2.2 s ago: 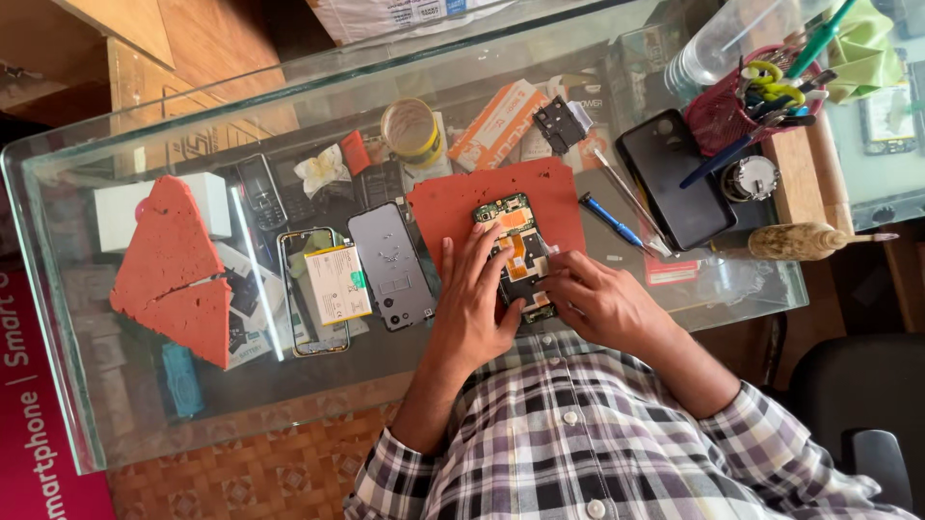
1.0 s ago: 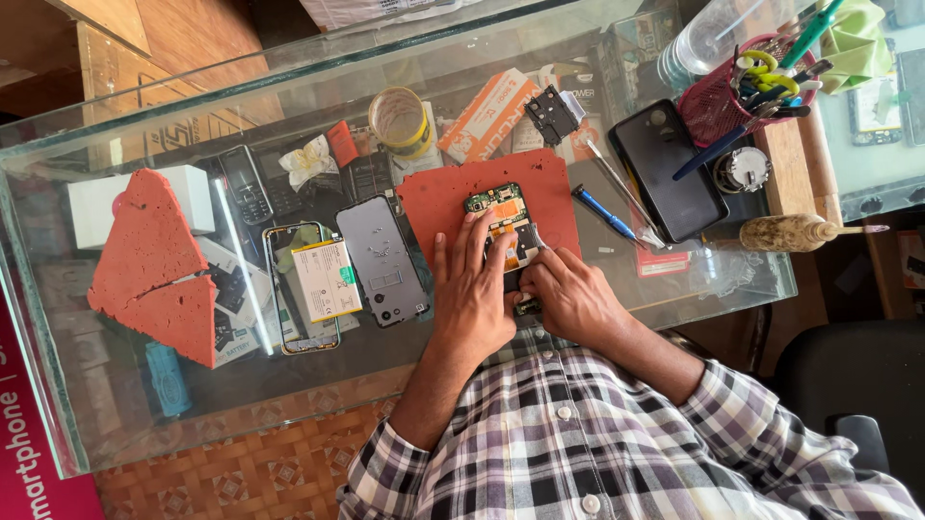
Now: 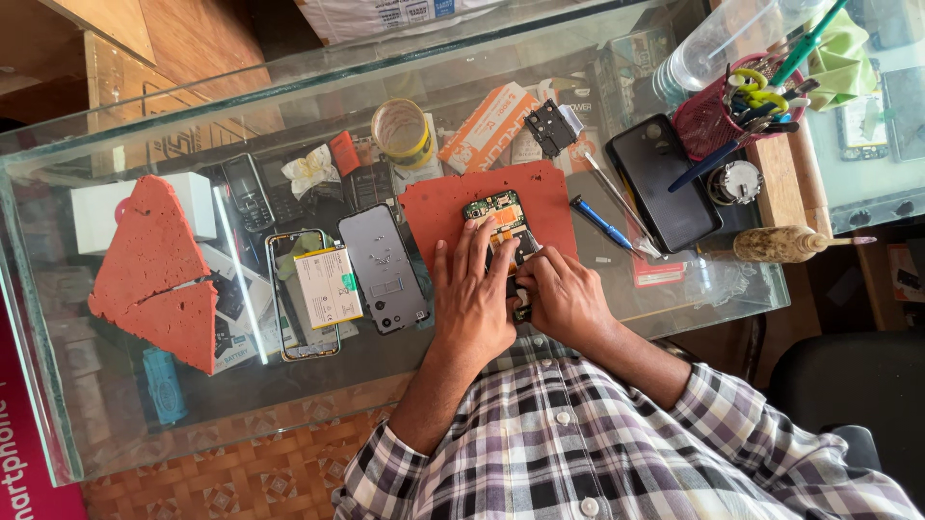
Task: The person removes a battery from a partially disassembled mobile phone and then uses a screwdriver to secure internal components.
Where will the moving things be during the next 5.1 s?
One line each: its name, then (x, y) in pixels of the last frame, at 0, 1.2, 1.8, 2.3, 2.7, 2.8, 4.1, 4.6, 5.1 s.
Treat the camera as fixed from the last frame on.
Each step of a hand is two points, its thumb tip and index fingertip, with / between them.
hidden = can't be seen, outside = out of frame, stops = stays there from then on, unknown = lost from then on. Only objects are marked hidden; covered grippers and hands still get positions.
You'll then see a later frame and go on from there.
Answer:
left hand: (501, 308)/(511, 238) (512, 305)/(498, 235) (514, 302)/(505, 241) (530, 301)/(522, 277) (516, 289)/(515, 292) (516, 289)/(514, 293) (518, 263)/(509, 265) (528, 290)/(524, 290) (532, 285)/(529, 287)
right hand: (526, 281)/(528, 274) (536, 293)/(524, 281) (546, 239)/(546, 238) (557, 245)/(544, 238) (549, 248)/(538, 236) (547, 251)/(536, 237) (534, 269)/(527, 254) stops

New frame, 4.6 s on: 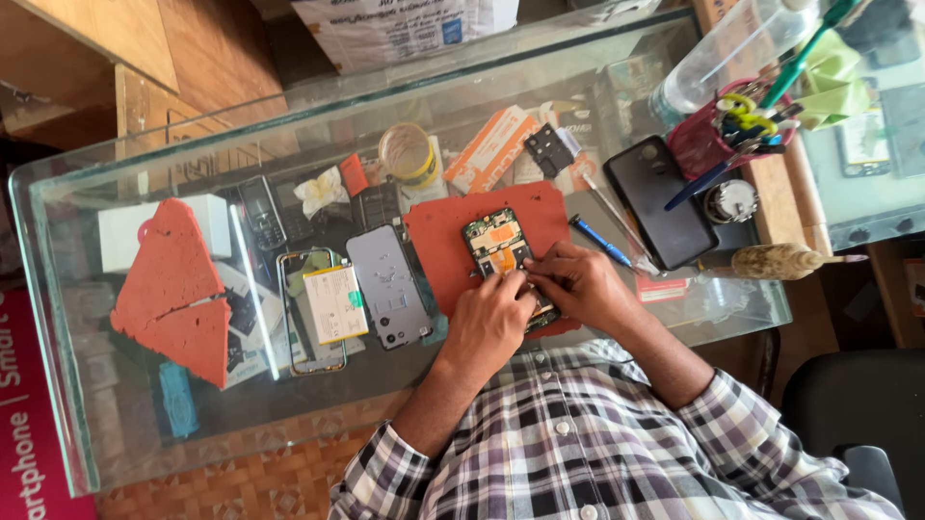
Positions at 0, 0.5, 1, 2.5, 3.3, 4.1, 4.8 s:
right hand: (537, 282)/(528, 266) (540, 280)/(530, 264) (539, 282)/(531, 268) (539, 285)/(530, 271) (554, 284)/(547, 273) (549, 293)/(535, 270) (555, 281)/(547, 266)

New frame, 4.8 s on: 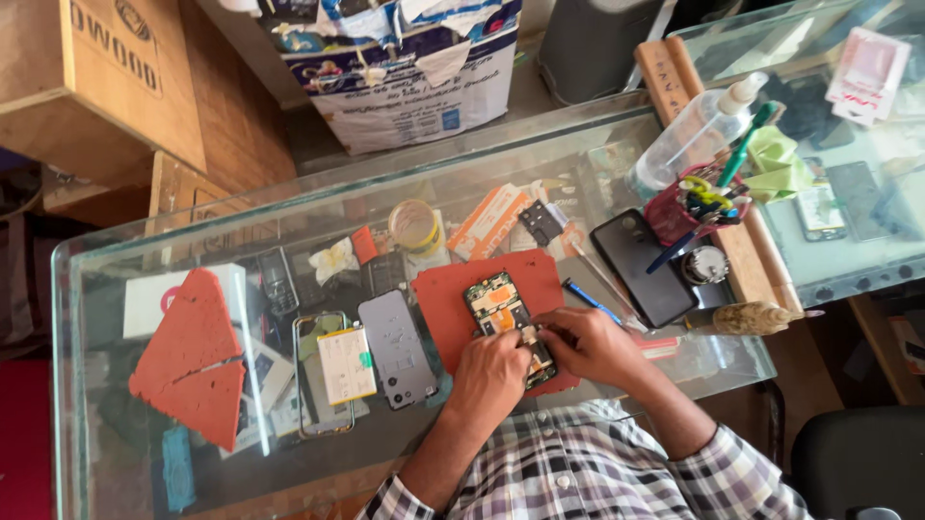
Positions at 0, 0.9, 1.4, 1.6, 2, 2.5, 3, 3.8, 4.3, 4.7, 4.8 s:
left hand: (525, 357)/(519, 362) (526, 357)/(521, 356) (529, 353)/(519, 353) (527, 354)/(521, 355) (531, 355)/(523, 362) (520, 350)/(513, 347) (520, 352)/(515, 355) (515, 349)/(513, 348) (513, 348)/(512, 342) stops

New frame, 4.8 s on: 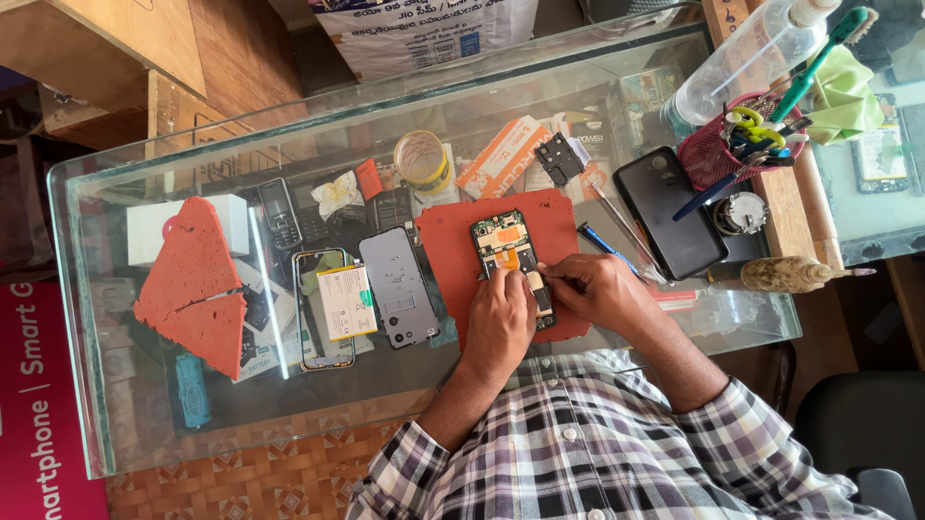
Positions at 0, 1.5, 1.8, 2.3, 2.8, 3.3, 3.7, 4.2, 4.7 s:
opened smartphone with exposed circuit board: (513, 272) (518, 270) (519, 272) (519, 273) (528, 280) (541, 265) (536, 257) stops
left hand: (528, 287)/(521, 283) (534, 271)/(521, 274) (532, 262)/(520, 262) (532, 260)/(519, 266) (538, 277)/(540, 275) (526, 284)/(525, 266) (551, 300)/(555, 237) stops
right hand: (551, 282)/(546, 270) (587, 300)/(623, 223) (581, 291)/(593, 228) (546, 297)/(539, 267) (544, 284)/(547, 271) (559, 270)/(561, 263) (548, 284)/(553, 268) (545, 296)/(550, 271) (545, 298)/(549, 273)

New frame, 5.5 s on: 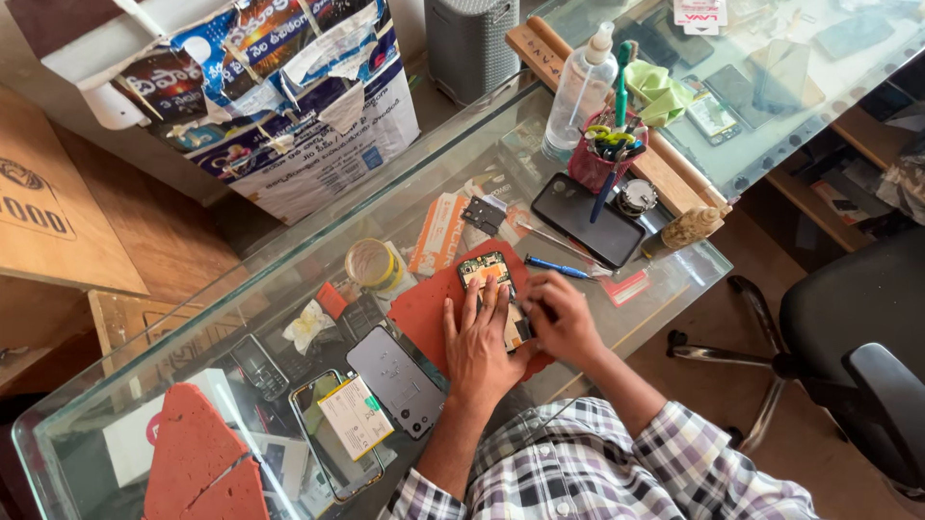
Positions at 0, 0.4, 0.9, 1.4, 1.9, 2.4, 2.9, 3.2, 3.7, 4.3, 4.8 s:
opened smartphone with exposed circuit board: (496, 305) (503, 314) (503, 319) (501, 319) (499, 320) (507, 318) (515, 321) (514, 325) (507, 324) stops
left hand: (537, 338)/(501, 286) (507, 313)/(496, 283) (507, 297)/(481, 273) (522, 299)/(480, 267) (521, 297)/(482, 267) (519, 297)/(481, 266) (529, 310)/(476, 264) (532, 318)/(500, 296) (534, 316)/(531, 308) (497, 331)/(493, 322) (507, 332)/(513, 324)
right hand: (530, 307)/(522, 299) (533, 296)/(520, 282) (538, 336)/(523, 325) (524, 322)/(538, 321) (525, 325)/(536, 326) (533, 345)/(544, 350) (569, 317)/(569, 319) (590, 304)/(584, 298) (603, 288)/(597, 280) (599, 263)/(601, 258) (517, 328)/(512, 321)

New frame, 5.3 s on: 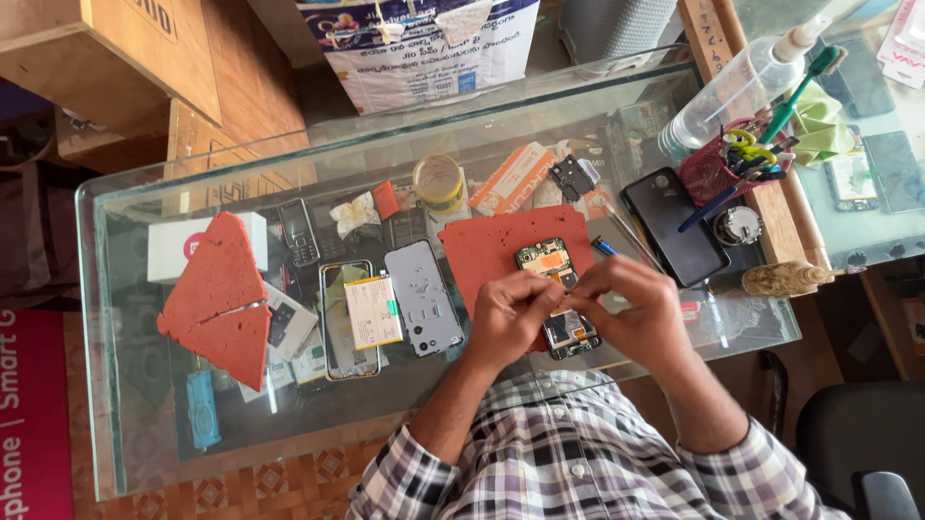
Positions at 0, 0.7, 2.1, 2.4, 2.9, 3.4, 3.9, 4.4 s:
left hand: (559, 290)/(565, 294) (554, 276)/(563, 280) (540, 301)/(530, 286) stops
right hand: (577, 303)/(577, 285) (570, 279)/(553, 267) (552, 314)/(567, 314) (552, 317)/(565, 314) (553, 323)/(568, 316) (552, 323)/(554, 313) (548, 315)/(562, 310) (551, 315)/(566, 312)

